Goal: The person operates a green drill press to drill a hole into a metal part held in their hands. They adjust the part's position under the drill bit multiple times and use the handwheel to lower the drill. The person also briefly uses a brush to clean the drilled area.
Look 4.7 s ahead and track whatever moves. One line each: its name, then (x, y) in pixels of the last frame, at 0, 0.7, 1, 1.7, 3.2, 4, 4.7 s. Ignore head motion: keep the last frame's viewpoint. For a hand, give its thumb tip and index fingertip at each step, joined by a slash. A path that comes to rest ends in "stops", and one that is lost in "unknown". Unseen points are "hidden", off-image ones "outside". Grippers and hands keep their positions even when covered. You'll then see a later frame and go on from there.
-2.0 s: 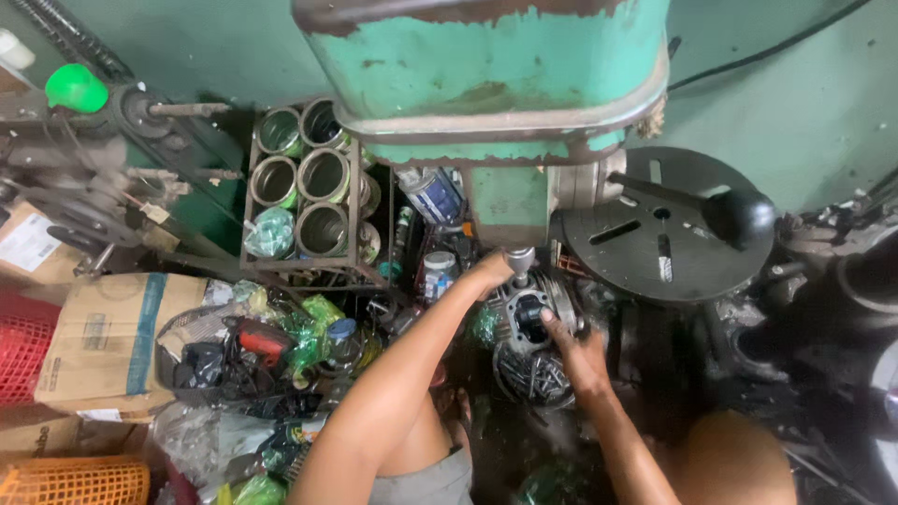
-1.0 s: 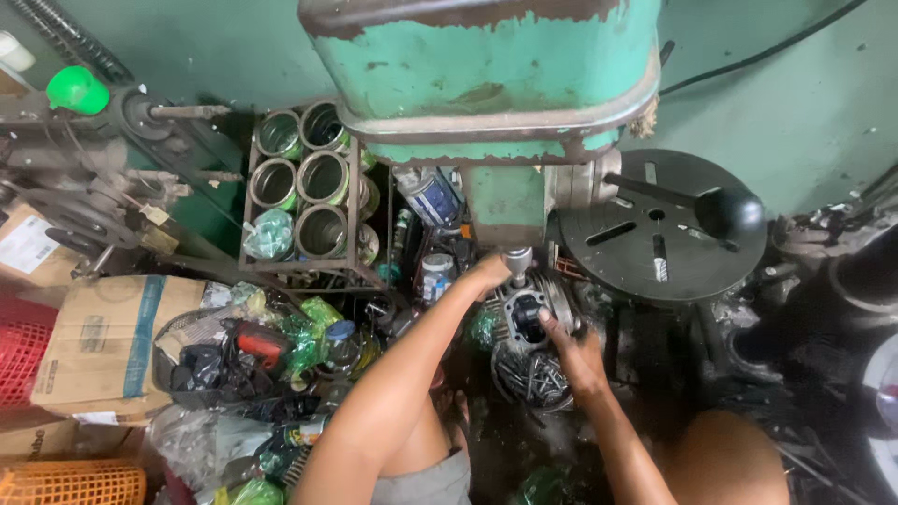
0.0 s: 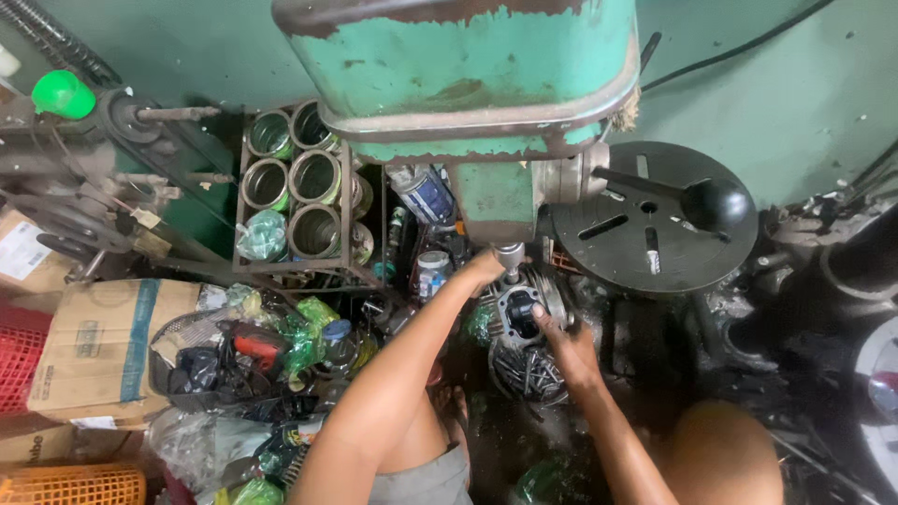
right hand: (524, 301)/(544, 307) (523, 301)/(541, 309) (525, 301)/(545, 310) (530, 309)/(547, 308) (543, 304)/(559, 311) stops

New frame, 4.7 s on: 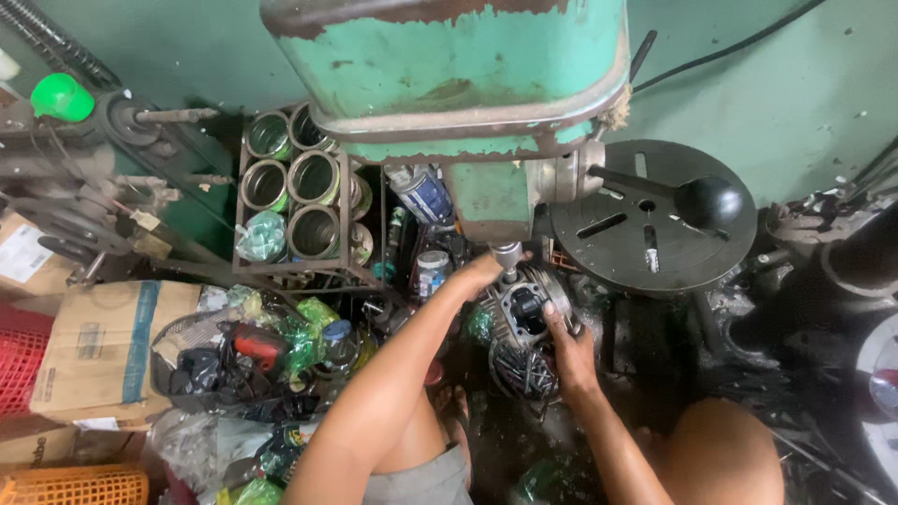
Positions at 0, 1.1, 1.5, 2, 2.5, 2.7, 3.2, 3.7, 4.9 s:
left hand: (528, 246)/(525, 251) (527, 250)/(525, 253) (536, 250)/(525, 248) (533, 251)/(525, 249) (533, 250)/(527, 251) (534, 251)/(526, 253) (530, 249)/(526, 251) (532, 252)/(527, 253) (820, 412)/(830, 385)

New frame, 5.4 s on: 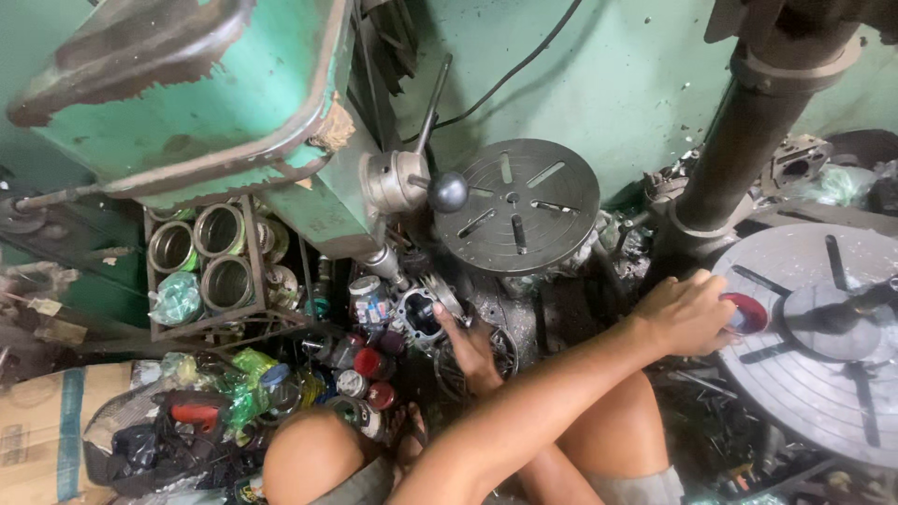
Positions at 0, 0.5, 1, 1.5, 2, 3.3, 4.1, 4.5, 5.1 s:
left hand: (734, 340)/(707, 324) (725, 335)/(711, 302) (380, 318)/(359, 313) (376, 307)/(401, 309) (380, 251)/(391, 263) (404, 266)/(407, 275) (416, 249)/(417, 251) stops
right hand: (436, 306)/(454, 296) (436, 309)/(453, 298) (429, 303)/(454, 306) (423, 304)/(451, 305) (421, 304)/(452, 307) (414, 300)/(431, 307) (415, 300)/(450, 303) (418, 304)/(449, 308) (422, 304)/(438, 316)

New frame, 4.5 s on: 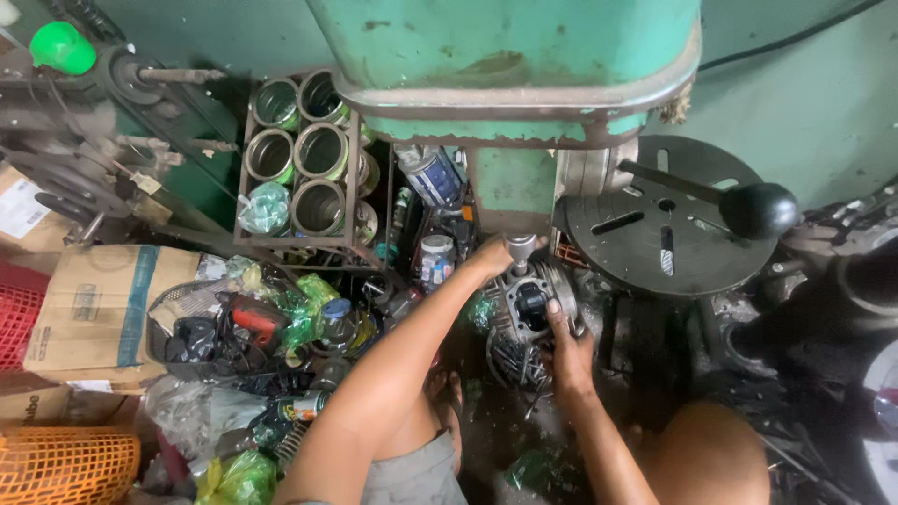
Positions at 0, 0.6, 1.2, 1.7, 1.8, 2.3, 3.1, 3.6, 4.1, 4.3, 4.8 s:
left hand: (546, 241)/(535, 239) (550, 239)/(535, 235) (551, 242)/(535, 233) (554, 242)/(537, 235) (552, 244)/(535, 237) (553, 241)/(537, 232) (550, 243)/(532, 236) (554, 241)/(538, 235) (549, 239)/(538, 236) (530, 254)/(514, 250) (547, 244)/(530, 236)

